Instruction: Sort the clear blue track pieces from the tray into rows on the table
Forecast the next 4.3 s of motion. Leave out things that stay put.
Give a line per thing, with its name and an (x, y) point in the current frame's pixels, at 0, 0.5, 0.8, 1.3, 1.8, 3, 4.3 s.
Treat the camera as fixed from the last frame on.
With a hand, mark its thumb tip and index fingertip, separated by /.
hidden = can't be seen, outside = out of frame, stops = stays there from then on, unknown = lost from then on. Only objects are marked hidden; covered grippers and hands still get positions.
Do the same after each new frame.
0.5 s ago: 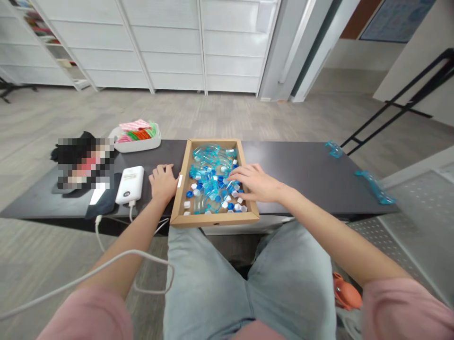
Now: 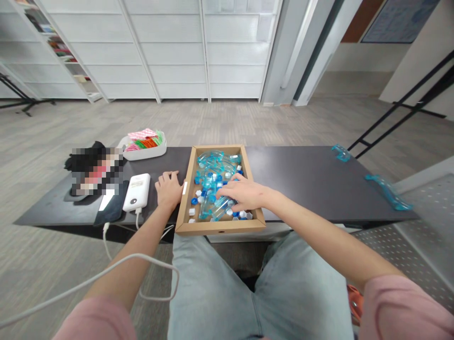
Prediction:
bunch of clear blue track pieces: (215, 182) (217, 176) (219, 172) (220, 169) (218, 163) (224, 155) (215, 168)
left hand: (184, 179)/(176, 173) (183, 179)/(177, 173) (183, 179)/(177, 173) (183, 179)/(178, 173) (181, 176)/(177, 174) (227, 154)/(225, 145) (196, 158)/(190, 163)

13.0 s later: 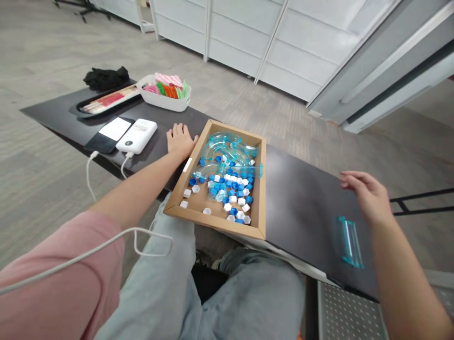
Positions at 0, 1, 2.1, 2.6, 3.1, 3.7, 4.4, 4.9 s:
straight clear blue track piece: (241, 170) (257, 164) (304, 219) (322, 228) (328, 230) (339, 236) stops
small square clear blue track piece: (216, 192) (216, 192) (216, 192) (216, 192) (216, 192) (216, 192) (212, 186) (267, 181)
right hand: (342, 177)/(342, 179) (259, 168)/(255, 159) (315, 231)/(311, 221) (338, 242)/(329, 230) (341, 238)/(334, 227) (270, 198)/(263, 191) (215, 195)/(213, 182) (265, 194)/(268, 168)

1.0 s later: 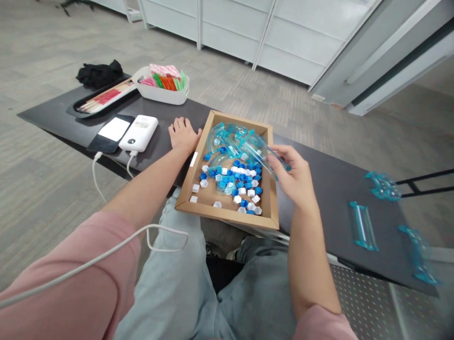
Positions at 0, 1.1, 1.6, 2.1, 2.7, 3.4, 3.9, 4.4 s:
straight clear blue track piece: (264, 154) (314, 206) (333, 214) (339, 216) (351, 220) stops
small square clear blue track piece: (227, 186) (227, 186) (227, 186) (227, 186) (227, 186) (220, 179) (277, 170) (337, 193)
right hand: (268, 158)/(263, 148) (326, 218)/(321, 208) (350, 227)/(340, 215) (354, 223)/(346, 212) (281, 188)/(272, 181) (224, 188)/(221, 175) (276, 183)/(278, 157) (328, 205)/(337, 182)

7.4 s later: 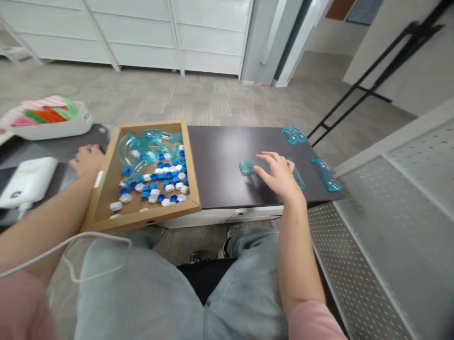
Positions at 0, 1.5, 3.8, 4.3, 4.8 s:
curved clear blue track piece: (136, 172) (121, 167) (272, 139) (283, 138) (279, 134)
right hand: (255, 167)/(253, 158) (128, 170)/(114, 159) (279, 145)/(273, 144) (284, 145)/(282, 142) (275, 140)/(277, 135)

